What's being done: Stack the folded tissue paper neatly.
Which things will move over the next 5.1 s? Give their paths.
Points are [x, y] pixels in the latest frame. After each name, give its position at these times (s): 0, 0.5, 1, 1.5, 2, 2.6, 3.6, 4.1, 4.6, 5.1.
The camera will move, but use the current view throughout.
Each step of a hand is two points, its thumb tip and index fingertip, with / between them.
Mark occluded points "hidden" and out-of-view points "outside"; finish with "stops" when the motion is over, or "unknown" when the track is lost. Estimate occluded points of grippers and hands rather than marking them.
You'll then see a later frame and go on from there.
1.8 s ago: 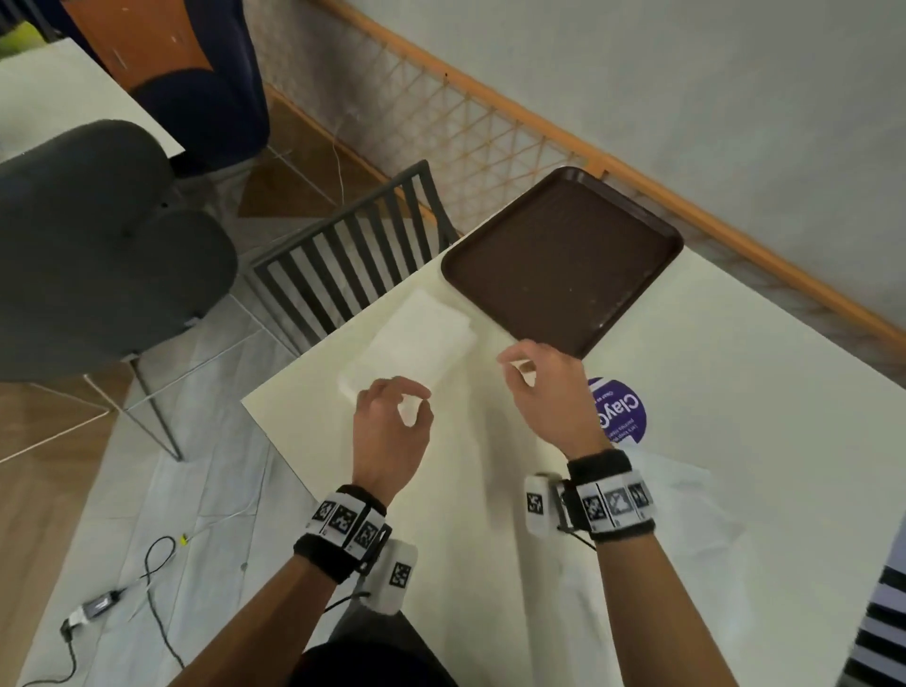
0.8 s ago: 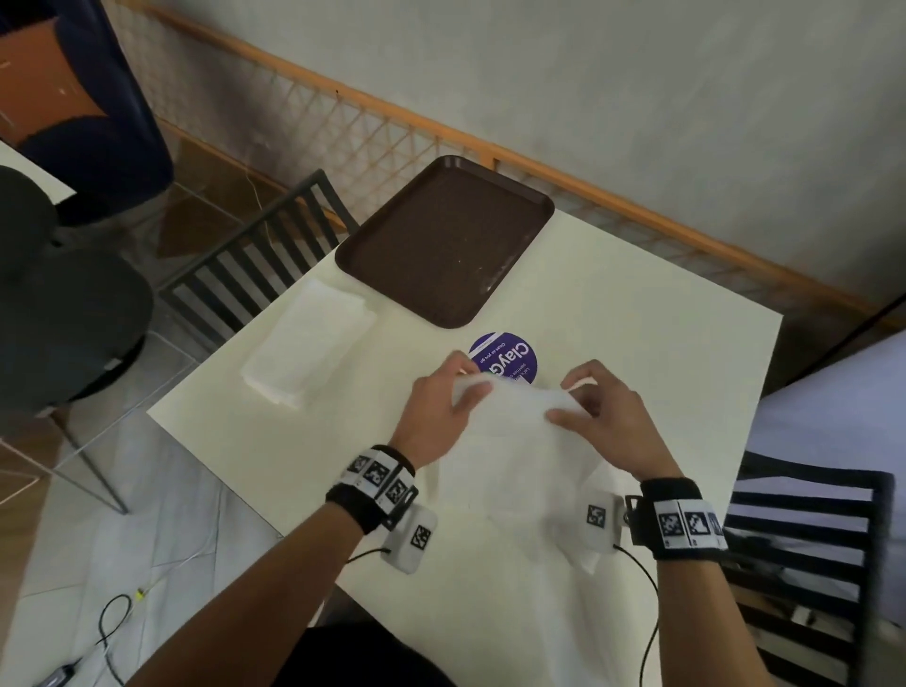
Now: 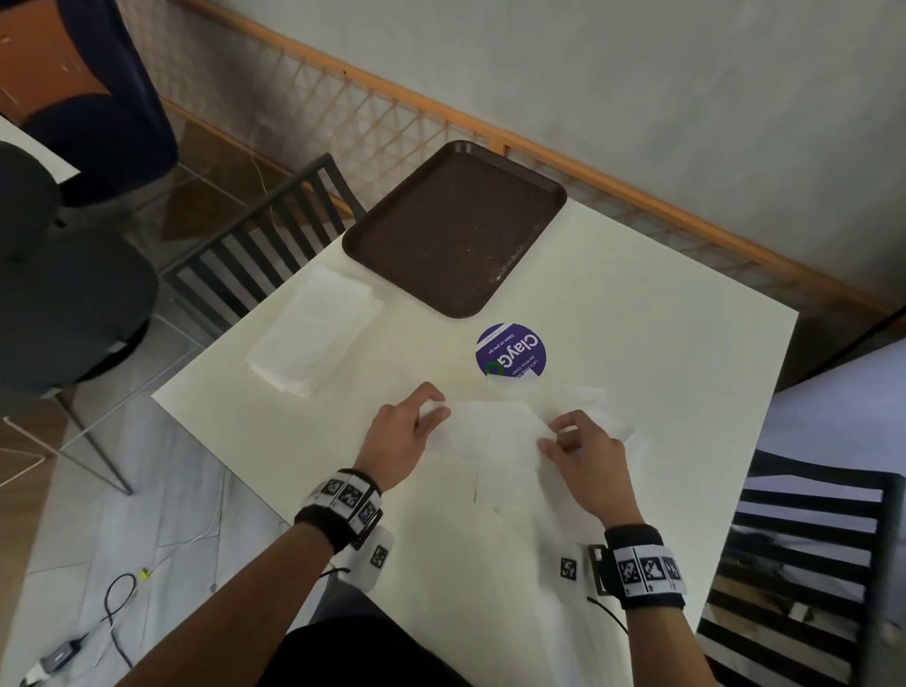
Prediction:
white tissue sheet: [491, 446] [479, 424] [428, 368] [377, 333] [301, 317] [258, 295] [294, 306] hidden hidden hidden
white tissue sheet: hidden hidden hidden hidden [526, 419] [526, 419] [526, 419] [526, 419] [546, 468] [597, 408]
left hand: [444, 408]/[437, 407] [437, 444]/[457, 404] [398, 359]/[405, 349] [327, 308]/[328, 314] [308, 292]/[319, 301] [262, 298]/[229, 272] [293, 337]/[267, 312] [489, 431]/[468, 416] [486, 455]/[467, 413] [520, 357]/[515, 339]
right hand: [541, 444]/[553, 436] [517, 434]/[541, 409] [473, 389]/[474, 383] [435, 329]/[449, 307] [323, 306]/[334, 300] [293, 280]/[294, 275] [342, 270]/[351, 247] [537, 435]/[556, 380] [600, 471]/[608, 422] [595, 330]/[596, 341]

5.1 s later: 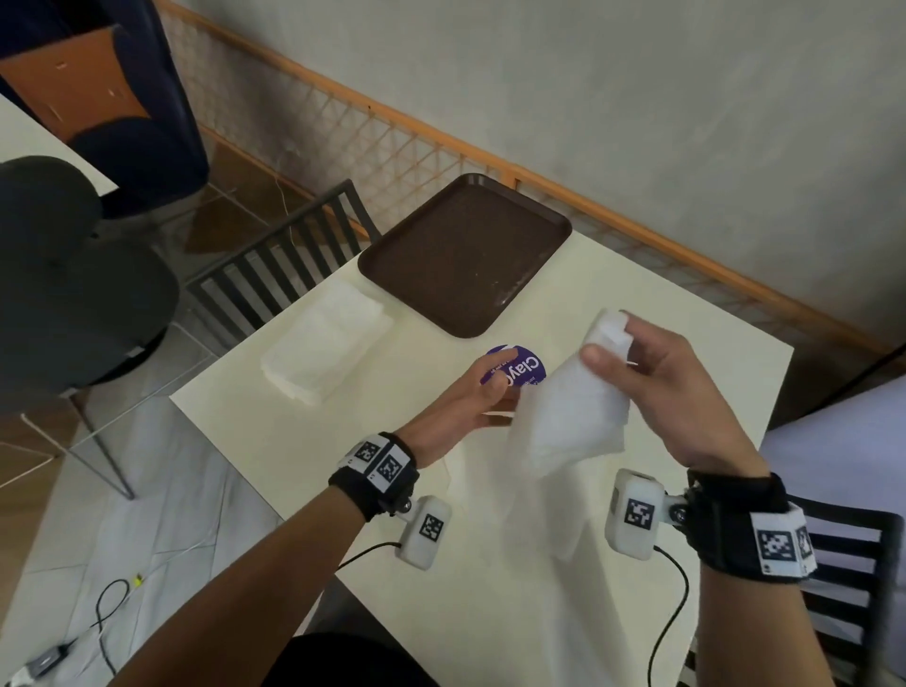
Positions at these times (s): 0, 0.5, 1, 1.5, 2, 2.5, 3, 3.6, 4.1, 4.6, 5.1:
white tissue sheet: [573, 408] [498, 375] [435, 336] [296, 302] [291, 303] hidden hidden hidden hidden hidden hidden
white tissue sheet: hidden [487, 462] [487, 462] [487, 462] [487, 462] [487, 462] [499, 464] [496, 435] [447, 364] [292, 285] [264, 291]
left hand: [516, 372]/[514, 357] [469, 364]/[470, 347] [415, 345]/[404, 346] [285, 331]/[279, 329] [297, 355]/[280, 336] [454, 429]/[445, 425] [487, 476]/[479, 407] [482, 374]/[469, 401] [459, 327]/[477, 348] [373, 299]/[369, 283] [296, 344]/[282, 313]
right hand: [585, 349]/[586, 360] [549, 391]/[601, 315] [503, 340]/[506, 336] [363, 292]/[375, 272] [351, 288]/[361, 275] [519, 411]/[539, 394] [543, 451]/[567, 448] [542, 408]/[566, 412] [497, 355]/[486, 352] [393, 348]/[387, 331] [312, 345]/[342, 308]

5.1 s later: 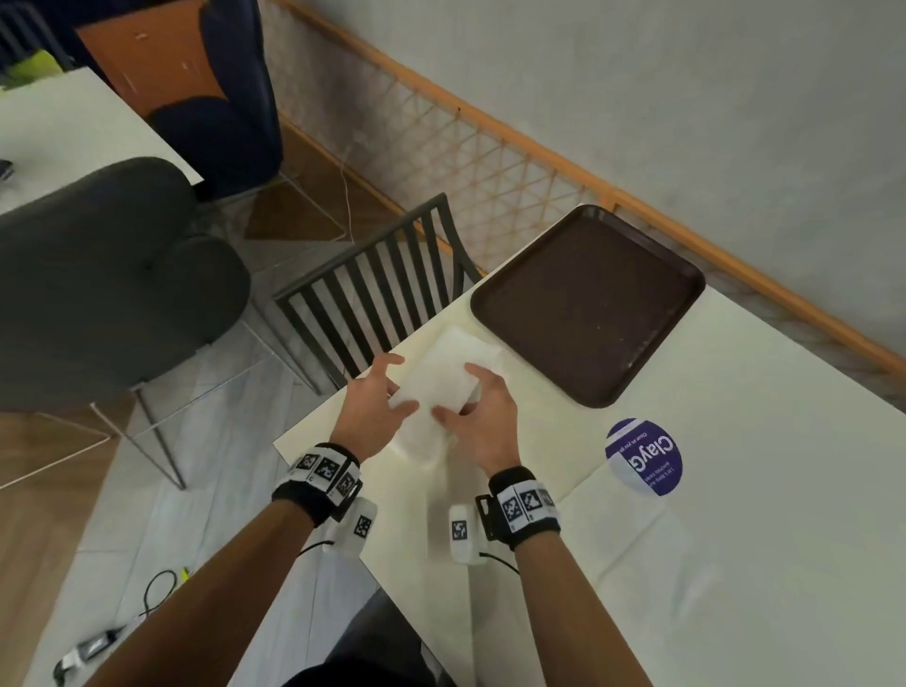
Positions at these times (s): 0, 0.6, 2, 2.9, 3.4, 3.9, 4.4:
white tissue sheet: [637, 545] [637, 545] [615, 531] [581, 472] [453, 376] [443, 386] hidden
left hand: [416, 402]/[402, 364] [512, 484]/[501, 473] [571, 571]/[575, 520] [540, 464]/[533, 457] [415, 398]/[406, 414] [425, 363]/[403, 344] [431, 372]/[409, 347]
right hand: [435, 406]/[466, 364] [604, 475]/[625, 459] [647, 523]/[660, 519] [631, 423]/[634, 421] [479, 337]/[488, 332] [500, 381]/[526, 382] [498, 379]/[517, 398]

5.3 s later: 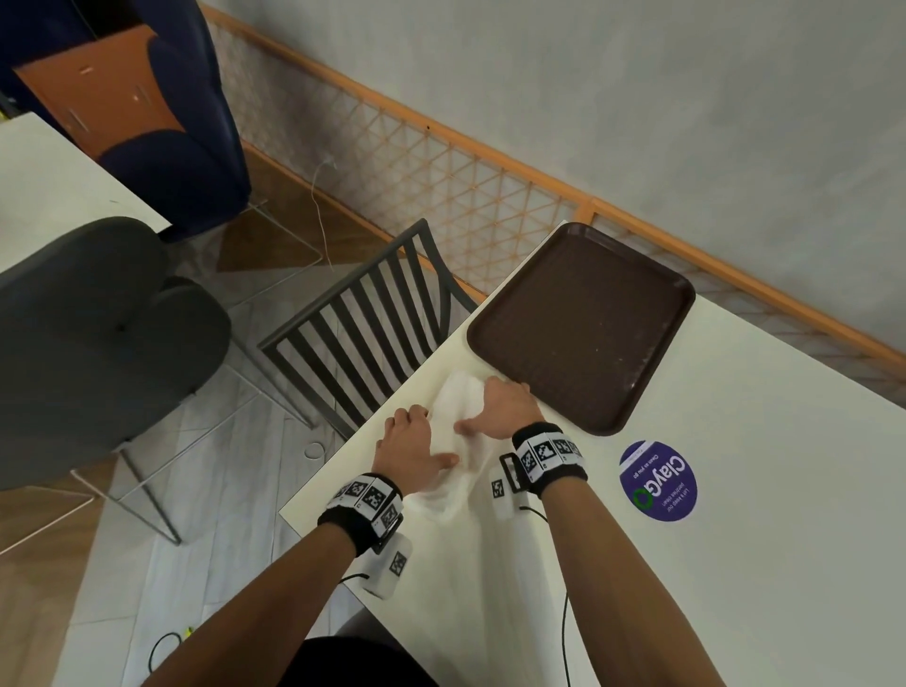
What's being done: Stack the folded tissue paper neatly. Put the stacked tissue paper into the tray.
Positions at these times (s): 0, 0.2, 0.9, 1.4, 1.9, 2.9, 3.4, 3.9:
stack of folded white tissues: [453, 439] [454, 436] [494, 417] [496, 418] [487, 401] [615, 292] [593, 299] [589, 303]
left hand: [458, 456]/[419, 412] [459, 456]/[418, 410] [449, 423]/[445, 393] [447, 425]/[448, 401] [462, 389]/[484, 359] [593, 277]/[591, 290] [566, 300]/[562, 302] [559, 308]/[553, 311]
right hand: [454, 427]/[490, 395] [453, 429]/[477, 390] [513, 441]/[542, 410] [513, 440]/[553, 384] [485, 429]/[504, 401] [620, 295]/[633, 295] [600, 321]/[602, 323] [596, 329]/[593, 330]

